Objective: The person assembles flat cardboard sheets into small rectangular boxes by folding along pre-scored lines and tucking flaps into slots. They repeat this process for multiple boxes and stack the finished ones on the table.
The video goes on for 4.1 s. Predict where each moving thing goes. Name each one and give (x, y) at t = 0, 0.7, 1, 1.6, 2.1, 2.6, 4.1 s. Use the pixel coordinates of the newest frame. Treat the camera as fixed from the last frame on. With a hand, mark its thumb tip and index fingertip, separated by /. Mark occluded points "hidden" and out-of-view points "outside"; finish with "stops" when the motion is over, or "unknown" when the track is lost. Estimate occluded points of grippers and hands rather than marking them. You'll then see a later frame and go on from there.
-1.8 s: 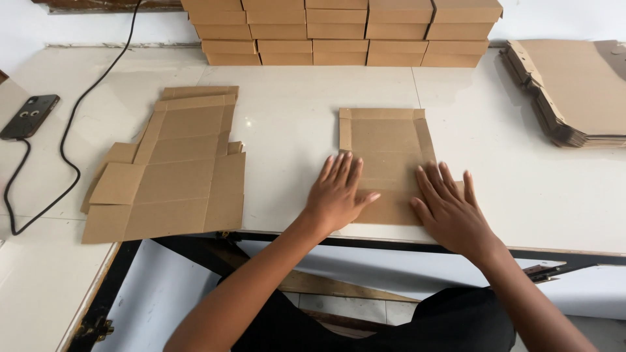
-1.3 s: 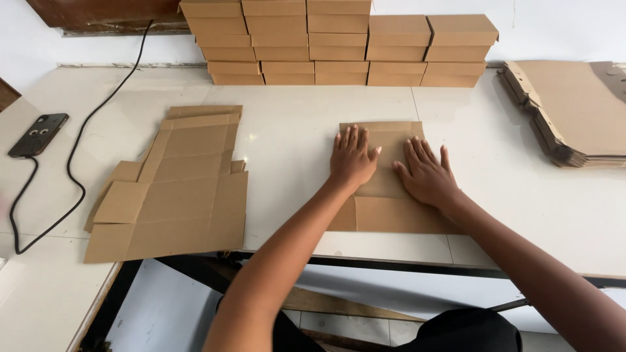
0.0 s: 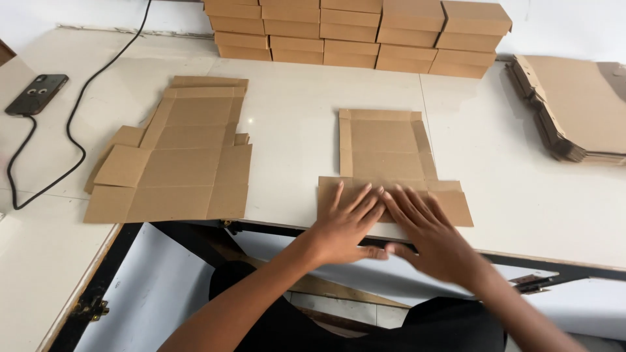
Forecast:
left hand: (389, 258)/(387, 202) (340, 212)/(342, 213) (343, 178)/(343, 160) (379, 195)/(380, 170) (366, 191)/(367, 166) (364, 192)/(357, 166) (370, 208)/(357, 171)
right hand: (383, 251)/(383, 198) (441, 215)/(436, 218) (425, 167)/(418, 169) (396, 195)/(399, 169) (363, 203)/(366, 169) (426, 201)/(433, 171) (413, 199)/(414, 166)

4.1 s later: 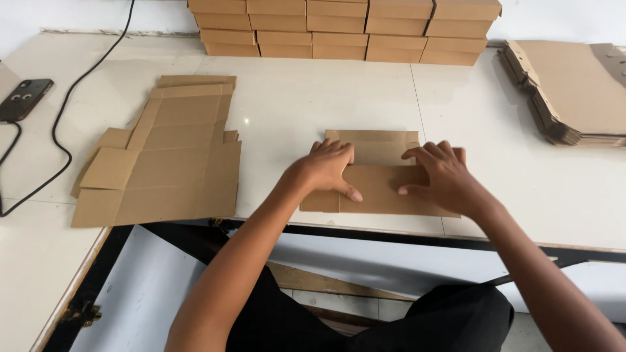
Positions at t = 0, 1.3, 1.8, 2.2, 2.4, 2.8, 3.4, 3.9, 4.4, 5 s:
brown cardboard box blank: (378, 176) (386, 169) (388, 176) (388, 171) (389, 172) (387, 170) (389, 172) (388, 175) (381, 171) (380, 197)
left hand: (361, 203)/(348, 167) (390, 274)/(381, 230) (374, 127)/(375, 89) (362, 115)/(366, 105) (356, 113)/(359, 104) (349, 109)/(344, 117) (350, 110)/(344, 106) (347, 114)/(340, 108) (342, 121)/(348, 114) (370, 173)/(369, 156)
right hand: (405, 192)/(405, 159) (390, 114)/(396, 83) (387, 121)/(386, 111) (368, 122)/(366, 102) (390, 114)/(387, 108) (369, 125)/(366, 107) (382, 109)/(381, 107) (385, 106)/(387, 100) (404, 118)/(396, 113) (391, 175)/(382, 165)

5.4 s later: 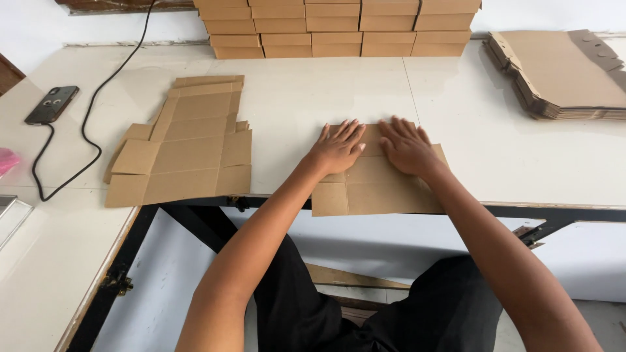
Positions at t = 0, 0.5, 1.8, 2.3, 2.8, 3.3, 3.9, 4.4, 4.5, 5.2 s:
brown cardboard box blank: (379, 170) (381, 168) (383, 157) (379, 147) (376, 146) (377, 150) (378, 149) (379, 149) (379, 149) (384, 148)
left hand: (363, 145)/(364, 128) (351, 145)/(350, 128) (372, 212)/(371, 190) (365, 208)/(372, 185) (366, 212)/(362, 180) (336, 179)/(310, 161) (361, 194)/(361, 176) (364, 191)/(363, 183) (363, 192)/(364, 184) (355, 155)/(331, 134)
right hand: (380, 135)/(381, 122) (383, 149)/(389, 131) (379, 155)/(389, 111) (372, 152)/(370, 134) (358, 221)/(362, 182) (358, 229)/(344, 194) (349, 180)/(347, 170) (342, 159)/(343, 152) (349, 164)/(351, 166) (357, 152)/(353, 135)

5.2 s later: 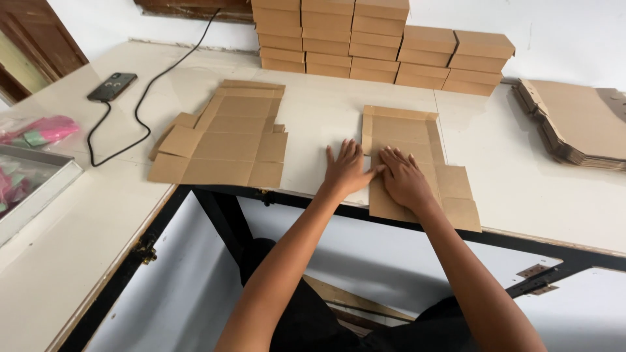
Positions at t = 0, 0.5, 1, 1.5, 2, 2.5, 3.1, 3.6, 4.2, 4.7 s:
left hand: (381, 168)/(360, 146) (386, 170)/(384, 156) (396, 178)/(381, 154) (369, 135)/(356, 132) (380, 147)/(383, 144) (386, 148)/(388, 144) (401, 164)/(384, 138) (401, 168)/(383, 138) (403, 158)/(384, 139) (397, 154)/(380, 137)
right hand: (382, 166)/(379, 151) (370, 146)/(367, 146) (373, 143)/(374, 143) (376, 148)/(375, 134) (379, 158)/(388, 120) (364, 121)/(370, 120) (360, 127)/(377, 112) (377, 116)/(372, 105) (356, 118)/(369, 115) (375, 126)/(383, 121)

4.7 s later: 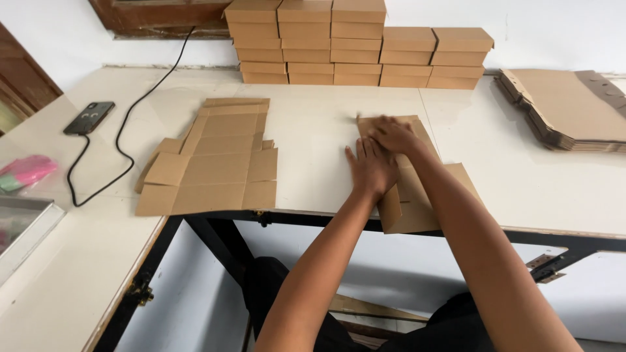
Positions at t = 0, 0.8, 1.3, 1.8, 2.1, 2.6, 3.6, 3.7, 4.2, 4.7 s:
left hand: (393, 155)/(373, 139) (393, 156)/(372, 142) (394, 156)/(372, 142) (393, 158)/(372, 142) (392, 157)/(372, 141) (396, 155)/(376, 143) (408, 148)/(409, 138) (407, 149)/(407, 140) (406, 154)/(410, 148) (412, 153)/(419, 138)
right hand: (366, 129)/(373, 122) (423, 122)/(419, 115) (413, 124)/(401, 118) (401, 127)/(403, 123) (401, 125)/(403, 116) (425, 122)/(431, 102) (413, 142)/(412, 135) (411, 140)/(412, 130) (441, 172)/(454, 144) (439, 162)/(430, 140)

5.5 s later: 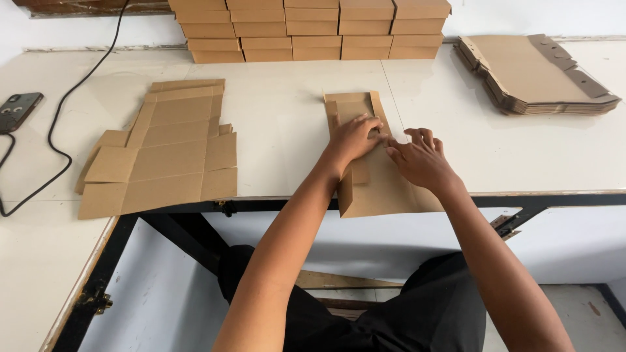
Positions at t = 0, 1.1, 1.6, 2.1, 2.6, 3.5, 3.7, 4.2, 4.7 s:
brown cardboard box blank: (371, 153) (367, 153) (368, 153) (366, 153) (363, 153) (363, 154) (366, 155) (365, 155) (365, 141)
left hand: (385, 136)/(381, 129) (375, 132)/(386, 124) (379, 138)/(395, 133) (394, 146)/(393, 133) (392, 145)/(390, 132) (395, 146)/(391, 131) (370, 115)/(376, 103) (366, 220)/(368, 201) (373, 186)/(376, 141)
right hand: (389, 148)/(389, 145) (391, 163)/(387, 138) (387, 159)/(393, 145) (404, 208)/(408, 184) (412, 181)/(396, 183) (402, 238)/(406, 206) (411, 227)/(416, 210) (400, 223)/(396, 210) (399, 171)/(398, 141)

